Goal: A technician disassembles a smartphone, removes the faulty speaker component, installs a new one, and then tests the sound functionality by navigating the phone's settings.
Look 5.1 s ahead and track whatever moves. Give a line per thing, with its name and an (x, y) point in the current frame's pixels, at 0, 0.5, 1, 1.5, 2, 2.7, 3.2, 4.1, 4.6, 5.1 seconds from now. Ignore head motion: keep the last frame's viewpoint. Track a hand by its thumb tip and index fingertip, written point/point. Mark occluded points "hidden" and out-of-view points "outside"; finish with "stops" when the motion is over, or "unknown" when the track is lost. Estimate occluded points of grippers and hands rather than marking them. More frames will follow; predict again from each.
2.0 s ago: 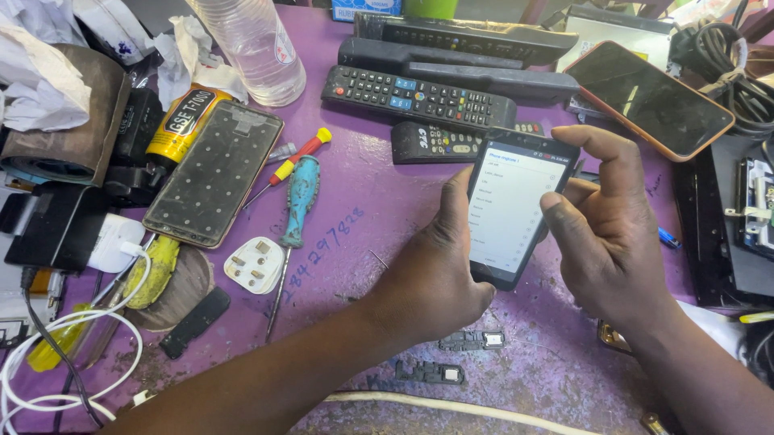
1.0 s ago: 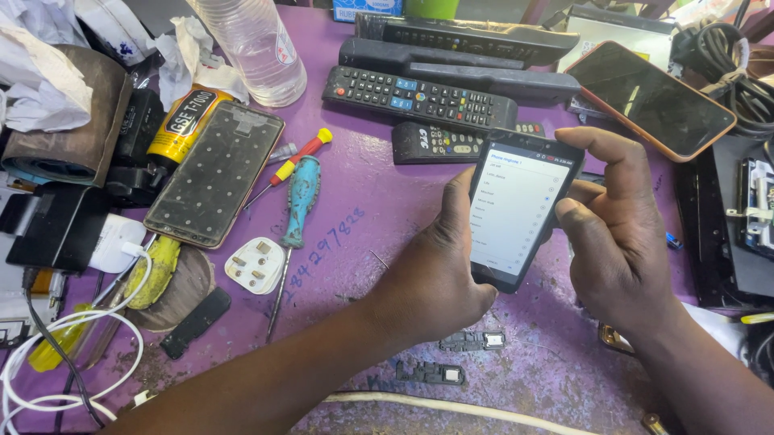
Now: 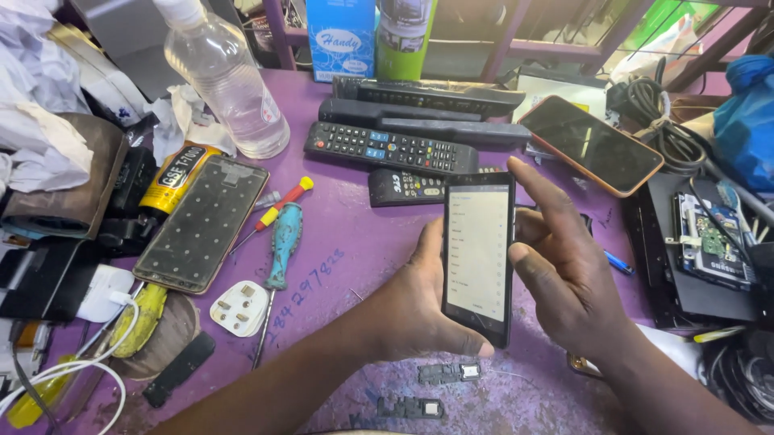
opened smartphone with red battery: (479, 257) (475, 260) (452, 246) (441, 237) (437, 239) (432, 237) (429, 236) (424, 233) (422, 235) (426, 240)
small black speaker component: hidden hidden hidden hidden hidden (459, 321) (470, 313) (471, 307) stops
left hand: (494, 345)/(473, 214) (511, 312)/(497, 234) (469, 297)/(482, 209) (457, 289)/(476, 198) (448, 291)/(474, 198) (451, 288)/(469, 194) (449, 287)/(468, 193) (443, 285)/(465, 195) (447, 288)/(451, 185) (464, 308)/(443, 175)
right hand: (515, 246)/(514, 165) (501, 254)/(507, 170) (524, 273)/(508, 199) (507, 294)/(493, 226) (472, 355)/(483, 285) (467, 335)/(458, 308) (473, 327)/(466, 299) (474, 314)/(467, 297) (477, 323)/(469, 294) (474, 323)/(460, 297)

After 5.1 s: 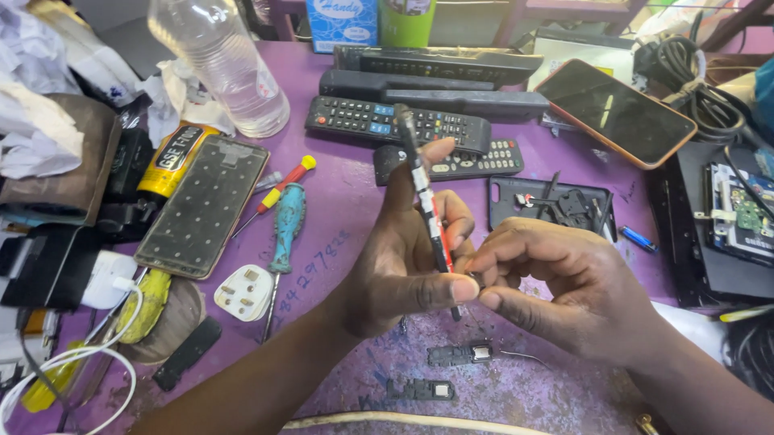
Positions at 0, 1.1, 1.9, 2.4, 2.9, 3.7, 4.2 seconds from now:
opened smartphone with red battery: (429, 214) (427, 250) (426, 216) (421, 215) (422, 214) (400, 201) (400, 199)
small black speaker component: (476, 280) (496, 290) (504, 289) (506, 288) (502, 289) (490, 280) (503, 284)
left hand: (470, 287)/(448, 143) (507, 337)/(445, 145) (506, 308)/(435, 134) (497, 306)/(435, 133) (494, 314)/(441, 135) (478, 294)/(419, 121) (479, 294)/(425, 122)
right hand: (482, 302)/(467, 275) (502, 307)/(484, 277) (506, 296)/(496, 284) (508, 289)/(504, 284) (502, 292)/(499, 288) (494, 301)/(479, 271) (510, 309)/(490, 277)

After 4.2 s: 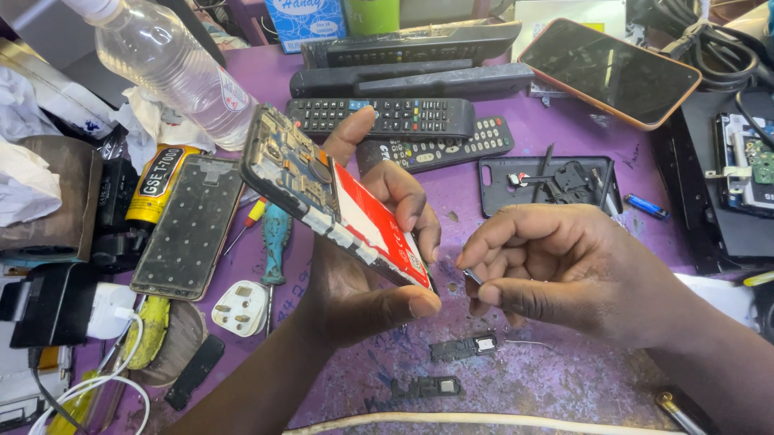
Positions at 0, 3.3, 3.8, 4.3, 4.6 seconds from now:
opened smartphone with red battery: (342, 205) hidden hidden (373, 296) (377, 284)
small black speaker component: (473, 278) (475, 294) (473, 293) (478, 288) (479, 266)
right hand: (482, 304)/(460, 272) (488, 312)/(474, 290) (487, 306)/(476, 290) (488, 300)/(479, 287) (490, 284)/(482, 268)

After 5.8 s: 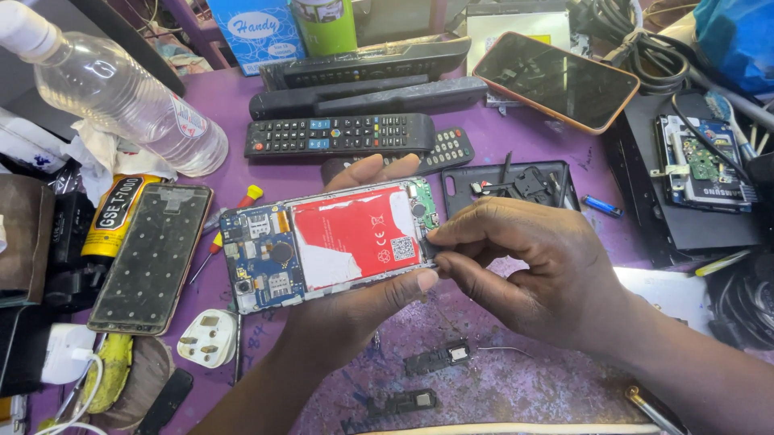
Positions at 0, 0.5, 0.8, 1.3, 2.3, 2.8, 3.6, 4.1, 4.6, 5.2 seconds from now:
opened smartphone with red battery: (330, 244) (327, 245) (326, 245) (323, 242) (324, 242) (324, 242) (328, 236) (340, 231) (346, 220) (375, 166)
small black speaker component: (433, 250) (428, 252) (424, 253) (420, 259) (412, 272) (409, 274) (411, 277) (419, 282) (418, 288) (408, 252)
left hand: (427, 276)/(380, 165) (423, 271)/(375, 154) (418, 271)/(372, 156) (410, 273)/(369, 160) (402, 289)/(382, 166) (400, 290)/(385, 168) (398, 294)/(391, 163) (412, 295)/(435, 215) (409, 298)/(398, 278) (395, 257)/(365, 152)
right hand: (441, 261)/(437, 242) (437, 264)/(436, 245) (432, 268)/(434, 248) (431, 271)/(427, 251) (434, 255)/(417, 237) (437, 252)/(434, 242) (445, 257)/(445, 242) (449, 228)/(449, 205) (445, 244)/(436, 229) (455, 232)/(470, 219)

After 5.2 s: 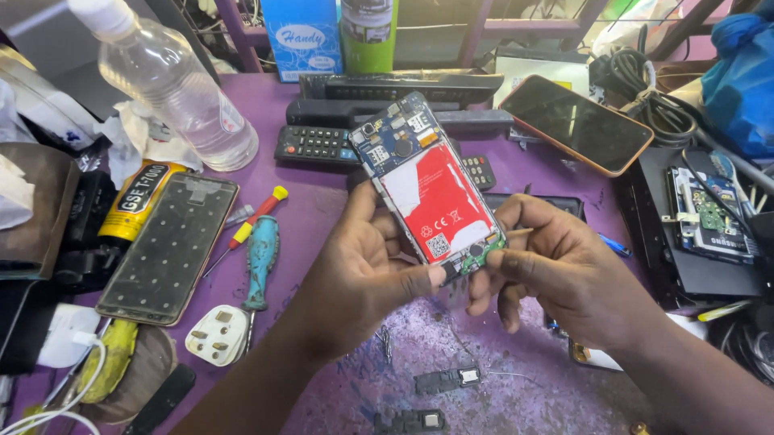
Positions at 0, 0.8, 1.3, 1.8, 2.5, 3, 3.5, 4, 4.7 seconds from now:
opened smartphone with red battery: (426, 191) (416, 196) (415, 203) (416, 202) (414, 201) (416, 197) (397, 242) (388, 242) (378, 226)
small black speaker component: (449, 271) hidden hidden hidden hidden (421, 267) (455, 286) hidden hidden
left hand: (441, 273)/(415, 178) (440, 271)/(407, 177) (432, 272)/(407, 174) (436, 271)/(411, 188) (435, 269)/(410, 180) (424, 239)/(413, 184) (422, 277)/(439, 193) (428, 297)/(417, 220) (415, 250)/(383, 225)
right hand: (490, 258)/(503, 247) (465, 262)/(482, 263) (461, 267)/(453, 252) (459, 272)/(453, 250) (455, 274)/(453, 250) (456, 271)/(454, 246) (476, 263)/(467, 250) (475, 254)/(470, 238) (444, 280)/(438, 263)

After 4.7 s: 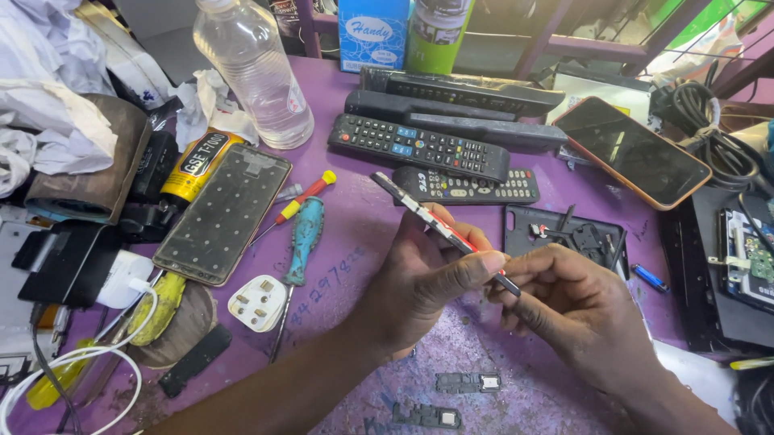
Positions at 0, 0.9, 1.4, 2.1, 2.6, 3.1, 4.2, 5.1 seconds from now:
opened smartphone with red battery: (445, 232) (418, 219) (420, 220) (408, 234) (429, 290) (448, 316) (422, 223) (437, 236)
small black speaker component: hidden hidden hidden hidden hidden hidden (515, 301) (523, 287)
left hand: (491, 264)/(454, 232) (458, 271)/(433, 207) (463, 270)/(433, 222) (465, 314)/(445, 231) (492, 344)/(467, 248) (504, 353)/(484, 267) (481, 308)/(459, 227) (479, 324)/(463, 238)
right hand: (505, 298)/(498, 279) (472, 298)/(487, 241) (470, 303)/(467, 266) (493, 323)/(495, 321) (487, 324)/(486, 318) (486, 326)/(487, 322) (521, 312)/(515, 290) (526, 300)/(514, 284)

